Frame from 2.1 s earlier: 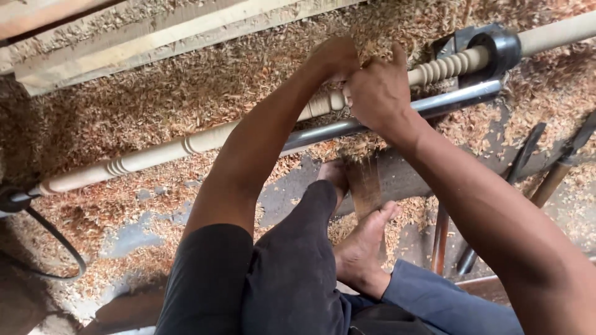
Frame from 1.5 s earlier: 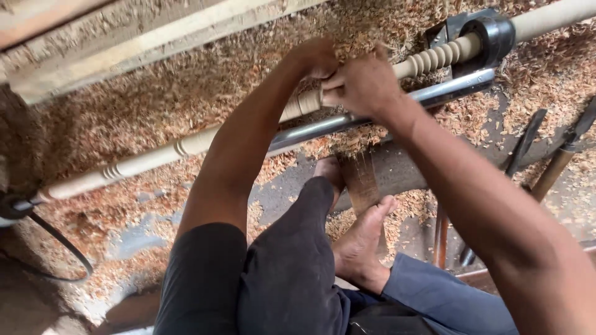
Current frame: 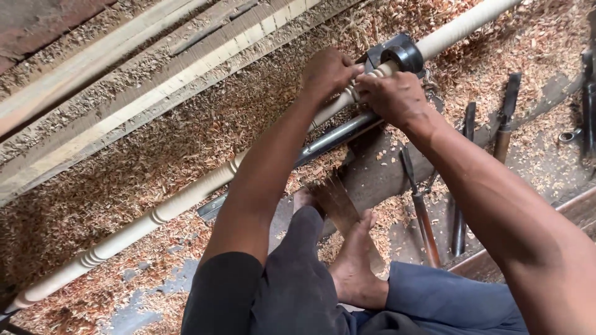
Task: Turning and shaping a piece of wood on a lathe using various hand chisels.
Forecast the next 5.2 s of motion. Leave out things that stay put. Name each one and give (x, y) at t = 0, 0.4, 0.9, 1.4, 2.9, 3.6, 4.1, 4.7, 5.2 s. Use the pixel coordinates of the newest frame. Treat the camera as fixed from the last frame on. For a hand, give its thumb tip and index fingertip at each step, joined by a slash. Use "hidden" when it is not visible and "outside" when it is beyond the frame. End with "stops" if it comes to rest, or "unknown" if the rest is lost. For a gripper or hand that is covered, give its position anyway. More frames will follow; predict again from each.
small piece of sandpaper: (359, 73) (341, 81) (328, 91) (275, 114) (273, 120) (349, 69) (357, 73) (370, 79) (377, 89)
left hand: (360, 70)/(352, 76) (346, 76)/(336, 87) (329, 84)/(322, 90) (281, 106)/(275, 107) (278, 113)/(272, 117) (353, 63)/(348, 68) (374, 46)/(369, 48) (359, 66)/(359, 69) (372, 82)/(369, 89)
right hand: (367, 85)/(365, 85) (346, 93)/(341, 95) (334, 97)/(337, 100) (277, 115)/(281, 121) (277, 129)/(283, 133) (353, 82)/(348, 84) (364, 84)/(362, 77) (371, 87)/(373, 76) (382, 100)/(376, 99)

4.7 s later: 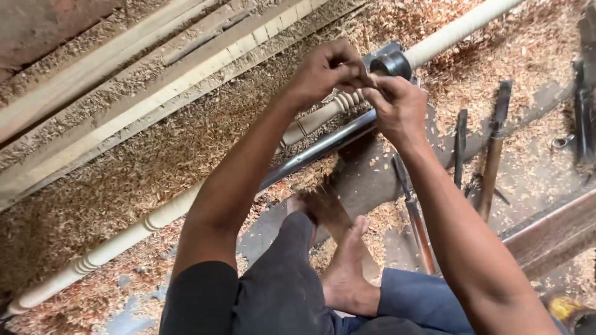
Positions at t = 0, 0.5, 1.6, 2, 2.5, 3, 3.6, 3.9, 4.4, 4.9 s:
small piece of sandpaper: (367, 78) (374, 88) (344, 93) (322, 101) (319, 100) (276, 117) (255, 132) (252, 133) (255, 133) (248, 132)
left hand: (356, 65)/(357, 68) (370, 81)/(366, 89) (340, 86)/(337, 94) (322, 92)/(321, 95) (321, 95)/(316, 96) (278, 114)/(279, 111) (257, 123)/(256, 126) (256, 126)/(255, 126) (262, 121)/(252, 125) (244, 131)/(243, 132)
right hand: (369, 86)/(371, 75) (380, 99)/(374, 98) (353, 104)/(350, 103) (330, 112)/(317, 105) (322, 116)/(320, 115) (276, 135)/(276, 136) (251, 141)/(265, 138) (249, 135)/(274, 141) (251, 137)/(262, 140) (260, 130)/(264, 129)

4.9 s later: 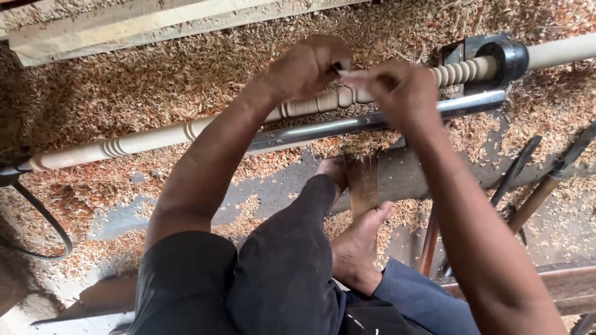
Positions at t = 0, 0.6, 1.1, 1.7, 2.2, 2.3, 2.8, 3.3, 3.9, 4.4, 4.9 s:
small piece of sandpaper: (350, 77) (350, 89) (354, 88) (368, 74) (359, 84) (368, 79) (414, 83) (364, 83) hidden hidden hidden
left hand: (346, 75)/(344, 76) (340, 72)/(343, 79) (347, 77)/(349, 78) (370, 62)/(368, 65) (359, 66)/(358, 70) (365, 65)/(364, 69) (412, 74)/(414, 73) (370, 70)/(365, 71) (419, 164)/(424, 165) outside unknown
right hand: (364, 81)/(366, 82) (359, 96)/(357, 93) (359, 99)/(360, 94) (379, 94)/(363, 88) (370, 86)/(370, 93) (371, 83)/(372, 93) (413, 97)/(414, 87) (373, 101)/(371, 99) (398, 195)/(406, 184) unknown

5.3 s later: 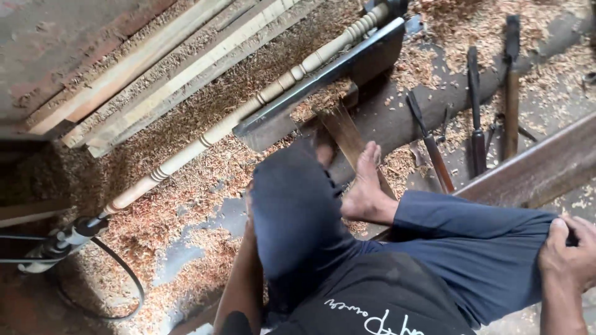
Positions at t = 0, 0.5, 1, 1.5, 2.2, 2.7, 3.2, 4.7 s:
metal tool rest with wooden base: (321, 79) (327, 75) (301, 115) (223, 228) (268, 73) stops
small steel wrench: hidden hidden hidden hidden (437, 135) (439, 77) (388, 32) hidden
left hand: (279, 176)/(272, 180) (346, 100)/(352, 107) (294, 146)/(294, 146) (277, 233)/(268, 230) (370, 52)/(373, 43) (244, 142)/(246, 130) (351, 64)/(343, 62) (332, 57)/(333, 52)
right hand: (559, 235)/(562, 230) (566, 277)/(568, 268) (563, 271)/(563, 264) (453, 105)/(454, 100) (431, 130)/(441, 131) (438, 83)/(438, 86) (380, 35)/(382, 41) (386, 48)/(384, 55)

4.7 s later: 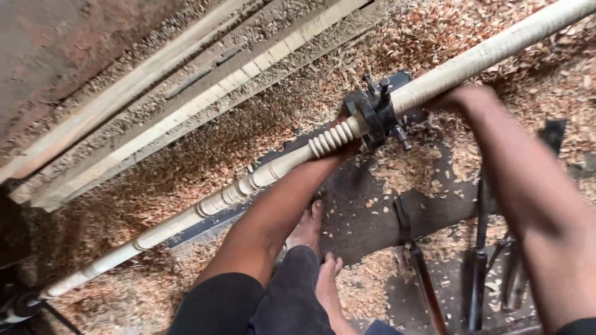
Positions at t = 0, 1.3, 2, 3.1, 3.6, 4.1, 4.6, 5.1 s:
small steel wrench: hidden hidden hidden hidden (440, 177) (392, 119) (433, 106) (403, 107)
black metal collar with bolts: (376, 114) (376, 114) (376, 114) (376, 114) (376, 114) (399, 85) (398, 100) (396, 102)
left hand: (323, 136)/(326, 126) (362, 113)/(365, 100) (349, 102)/(357, 98) (365, 108)/(363, 109) (377, 132)/(363, 130) (397, 85)/(408, 74) (395, 104)/(403, 94) (401, 91)/(417, 90)
right hand: (395, 127)/(393, 132) (382, 133)/(380, 141) (409, 93)/(403, 97) (439, 52)/(430, 51) (452, 155)/(443, 145) (390, 99)/(384, 102) (437, 118)/(431, 112) (406, 104)/(400, 92)

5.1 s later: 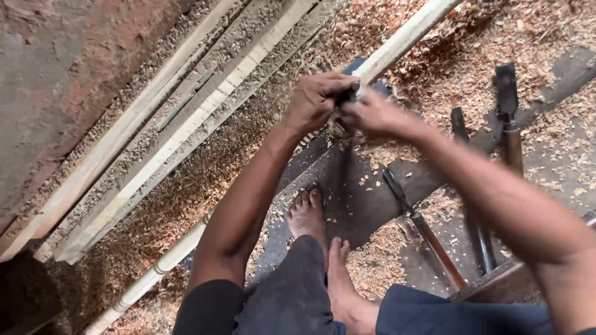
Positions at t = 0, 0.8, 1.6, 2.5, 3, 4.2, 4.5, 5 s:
small steel wrench: (354, 100) (373, 91) (368, 94) (388, 117) (383, 110) (384, 124) stops
black metal collar with bolts: (345, 98) (351, 102) (349, 108) (332, 104) (334, 106) (339, 102) (340, 98) (335, 99)
left hand: (346, 87)/(360, 82) (352, 94)/(368, 87) (348, 97)/(360, 88) (330, 75)/(326, 62) (323, 54)/(325, 62) (334, 54)/(314, 60) (347, 69)/(345, 64) (317, 55)/(323, 51)
right hand: (355, 98)/(348, 89) (366, 98)/(375, 107) (373, 104)/(379, 111) (383, 116)/(380, 122) (359, 132)/(375, 126) (371, 134)/(375, 138) (388, 112)/(378, 134) (381, 121)/(380, 133)

